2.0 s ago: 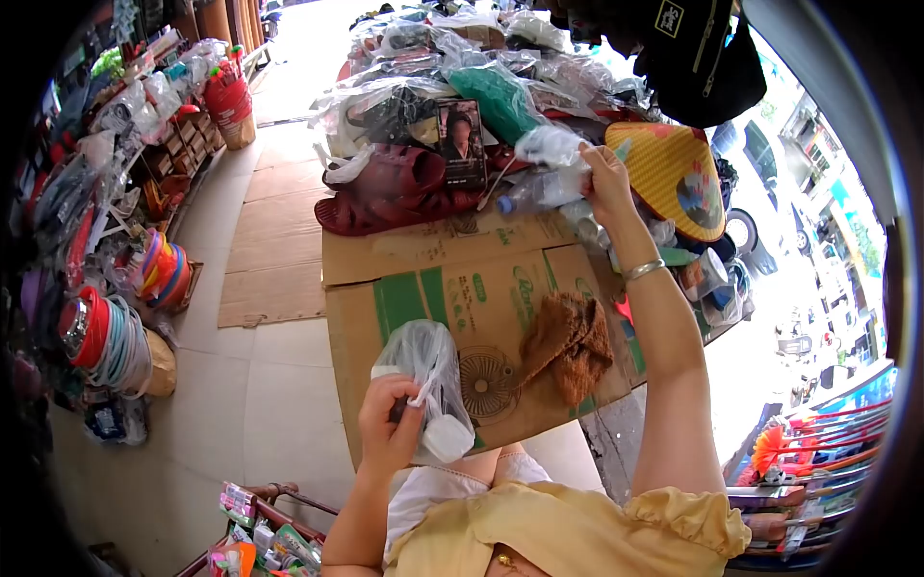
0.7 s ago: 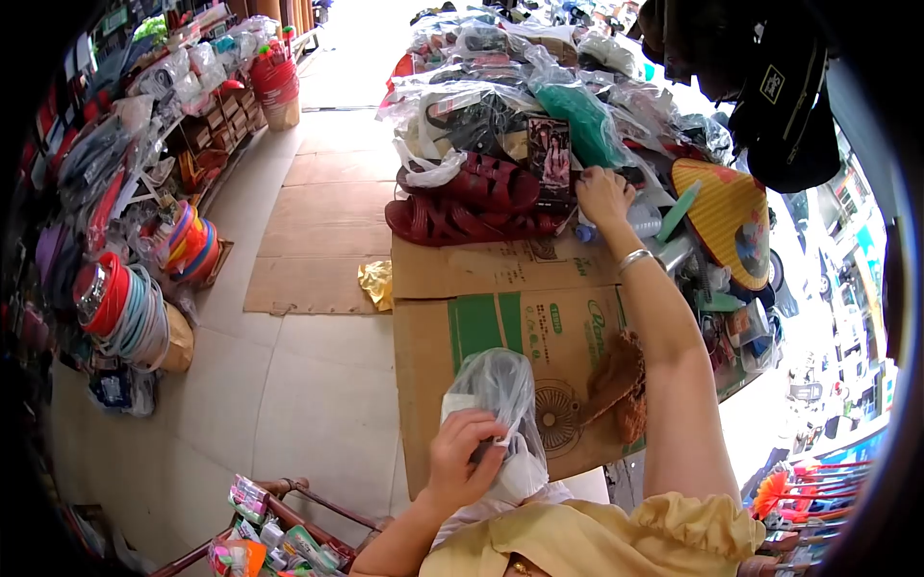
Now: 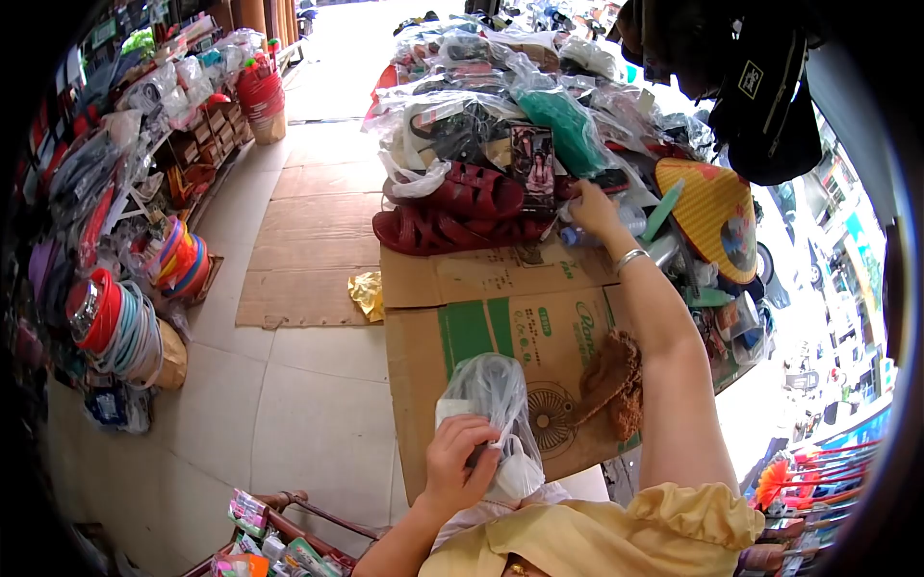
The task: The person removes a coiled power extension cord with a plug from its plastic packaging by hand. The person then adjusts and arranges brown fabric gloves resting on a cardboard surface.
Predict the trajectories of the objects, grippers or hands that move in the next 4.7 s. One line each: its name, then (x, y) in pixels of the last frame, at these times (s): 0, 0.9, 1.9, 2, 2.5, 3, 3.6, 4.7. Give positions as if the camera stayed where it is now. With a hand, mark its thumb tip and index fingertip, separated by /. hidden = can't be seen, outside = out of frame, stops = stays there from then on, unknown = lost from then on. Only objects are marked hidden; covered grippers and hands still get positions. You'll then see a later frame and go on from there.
white extension cord in clear bag: (491, 428) (496, 443) (498, 447) (498, 447) (498, 447) (498, 447) (498, 447) (490, 498)
white plastic carrier bag with red print: (416, 180) (422, 184) (306, 366) (319, 434) (400, 540) (368, 564) (374, 560) (336, 522)
left hand: (490, 448)/(492, 435) (456, 472)/(444, 449) (343, 450)/(268, 415) (341, 462)/(274, 407) (328, 540)/(313, 532) outside (346, 564)/(342, 560) (299, 568)/(300, 555)
right hand: (576, 201)/(576, 191) (456, 199)/(460, 181) (336, 377)/(341, 358) (351, 459)/(348, 432) (500, 528)/(497, 530) (444, 569)/(433, 568) (557, 519)/(559, 502) (533, 516)/(478, 469)

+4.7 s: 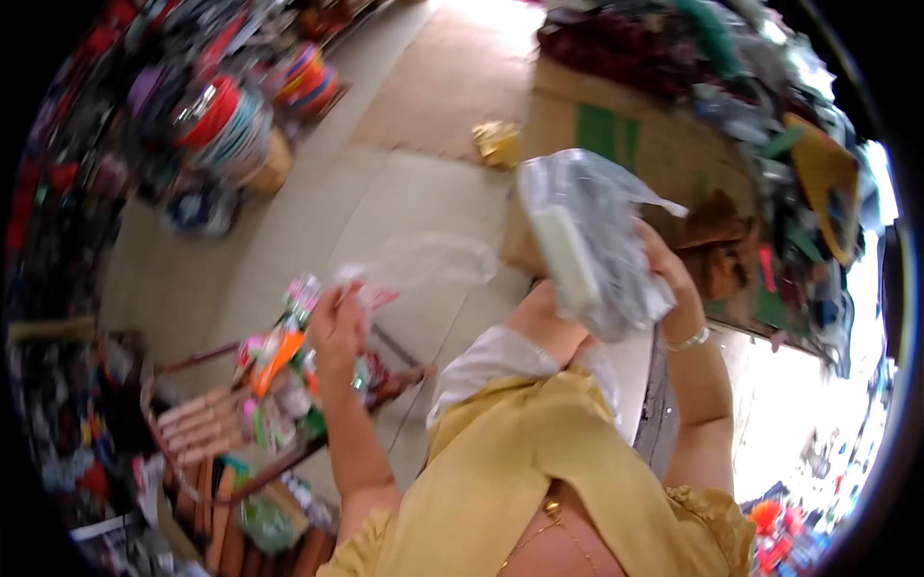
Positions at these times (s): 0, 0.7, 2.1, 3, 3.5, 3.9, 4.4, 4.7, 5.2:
white extension cord in clear bag: (595, 245) (474, 335) (466, 344) (455, 318) (461, 313) (446, 316) (442, 321) (465, 327) (445, 307)
white plastic carrier bag with red print: (411, 267) (380, 297) (475, 345) (484, 340) (437, 323) (427, 314) (449, 327) (430, 342) (407, 283)
left hand: (350, 293)/(358, 283) (421, 331)/(410, 325) (519, 429)/(517, 421) (422, 315)/(410, 297) (383, 310)/(356, 301) (517, 405)/(522, 365) (459, 340)/(460, 344) (340, 297)/(341, 299) (168, 225)/(194, 177)
right hand: (641, 255)/(593, 212) (491, 348)/(459, 292) (448, 321)/(451, 290) (480, 357)/(469, 348) (497, 332)/(480, 324) (485, 323)/(468, 331) (454, 329)/(436, 334) (491, 343)/(487, 330) (450, 242)/(458, 230)

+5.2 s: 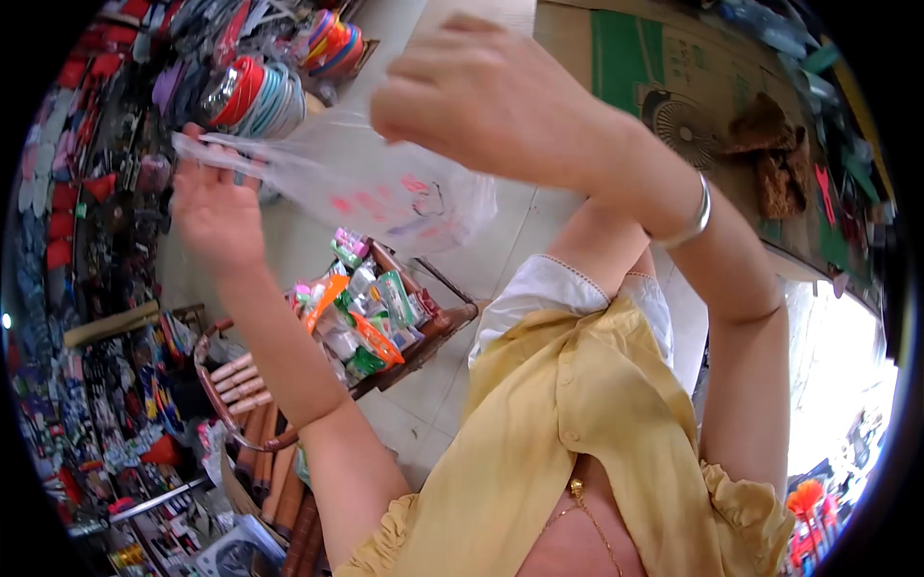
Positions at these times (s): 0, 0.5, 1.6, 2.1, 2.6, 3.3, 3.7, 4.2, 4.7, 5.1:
white extension cord in clear bag: (433, 209) (461, 127) (403, 186) (436, 224) (578, 295) (644, 279) (650, 273) (655, 271) (710, 323) (669, 297)
white plastic carrier bag with red print: (390, 188) (407, 105) (348, 168) (378, 212) (566, 262) (648, 262) (652, 255) (653, 250) (714, 314) (584, 268)
left hand: (170, 179)/(193, 136) (138, 87)/(166, 39) (173, 97)/(165, 122) (190, 141)/(189, 178) (577, 219)/(551, 213) (650, 193)/(637, 204) (665, 209)/(660, 232) (612, 169)/(619, 193) (750, 238)/(746, 218) (754, 333)/(774, 324)
right hand: (407, 129)/(414, 116) (362, 8)/outside (470, 253)/(477, 182) (494, 274)/(502, 274) (593, 269)/(598, 213) (712, 205)/(703, 202) (731, 232)/(723, 225) (675, 238)/(675, 221) (687, 269)/(672, 263) (605, 287)/(605, 268)

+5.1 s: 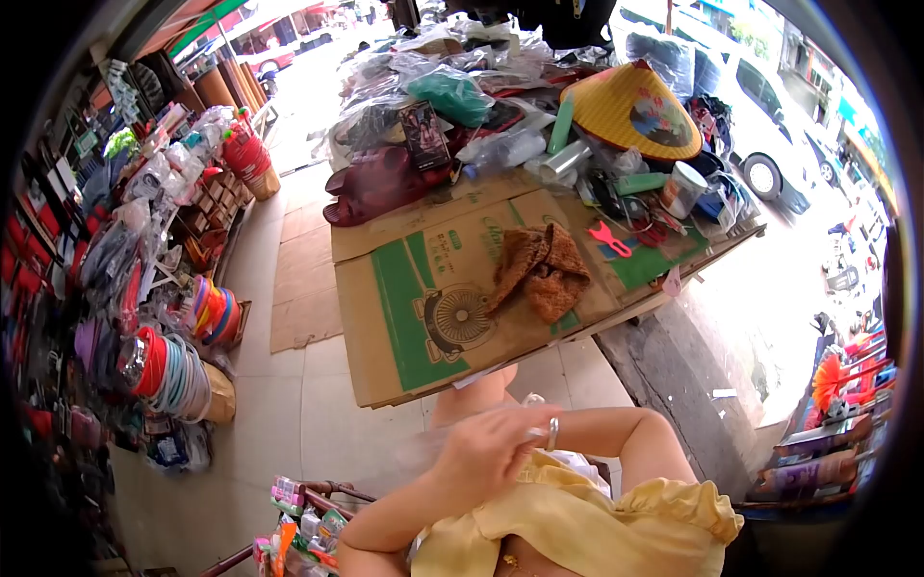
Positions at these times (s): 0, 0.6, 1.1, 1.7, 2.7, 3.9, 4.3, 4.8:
white extension cord in clear bag: (472, 444) (485, 435) (510, 431) (624, 397) (625, 399) (604, 390) (602, 393) (603, 428)
white plastic carrier bag with red print: (419, 454) (498, 433) (441, 421) (402, 253) (517, 180) (520, 184) (511, 181) (511, 181)
left hand: (528, 429)/(541, 411) (398, 442)/(385, 418) (313, 424)/(325, 423) (302, 267)/(308, 251) (436, 171)/(430, 166) (498, 180)/(487, 171) (490, 161)/(489, 153) (510, 361)/(516, 341)
right hand: (467, 452)/(461, 439) (465, 467)/(448, 448) (513, 462)/(483, 438) (647, 410)/(605, 364) (647, 396)/(619, 375) (616, 388)/(594, 375) (616, 392)/(593, 374) (620, 436)/(597, 408)

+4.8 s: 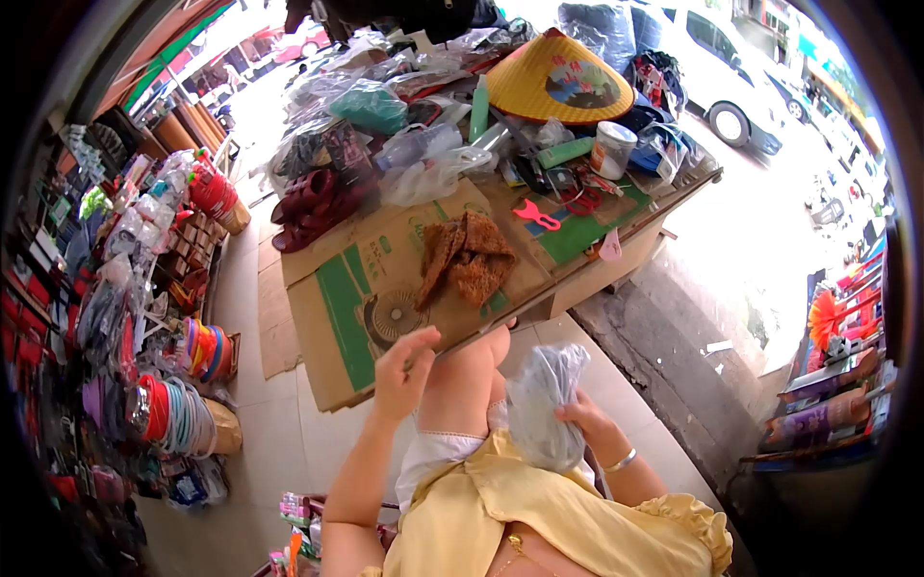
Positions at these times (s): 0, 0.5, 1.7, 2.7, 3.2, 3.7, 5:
white extension cord in clear bag: (547, 407) (377, 313) (377, 296) stops
small crumpled clear plastic wrapper: hidden hidden (480, 177) (557, 125) (684, 77) (654, 59) hidden
left hand: (425, 352)/(429, 333) (369, 381)/(344, 352) (366, 356)/(356, 340) (371, 177)/(373, 177) (517, 124)/(517, 124) (604, 86)/(617, 94) (644, 59)/(642, 73)
right hand: (557, 414)/(537, 387) (363, 315)/(364, 307) (497, 181)/(498, 177) (586, 125)/(586, 129) (697, 81)/(694, 83) (667, 82)/(661, 84) (668, 90)/(656, 87)

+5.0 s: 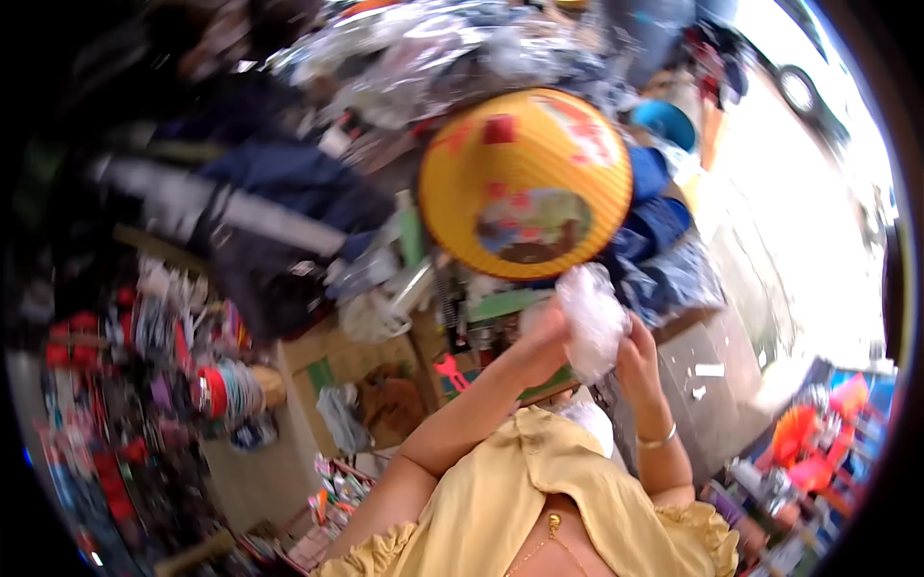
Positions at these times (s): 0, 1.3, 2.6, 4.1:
long clear plastic bag: (591, 320) (346, 442) (523, 432) (674, 116)
left hand: (579, 316)/(592, 291) (301, 489)/(310, 490) (475, 490)/(489, 474) (461, 445)/(460, 439)
right hand: (612, 337)/(604, 316) (349, 487)/(350, 465) (511, 466)/(516, 461) (722, 247)/(730, 237)

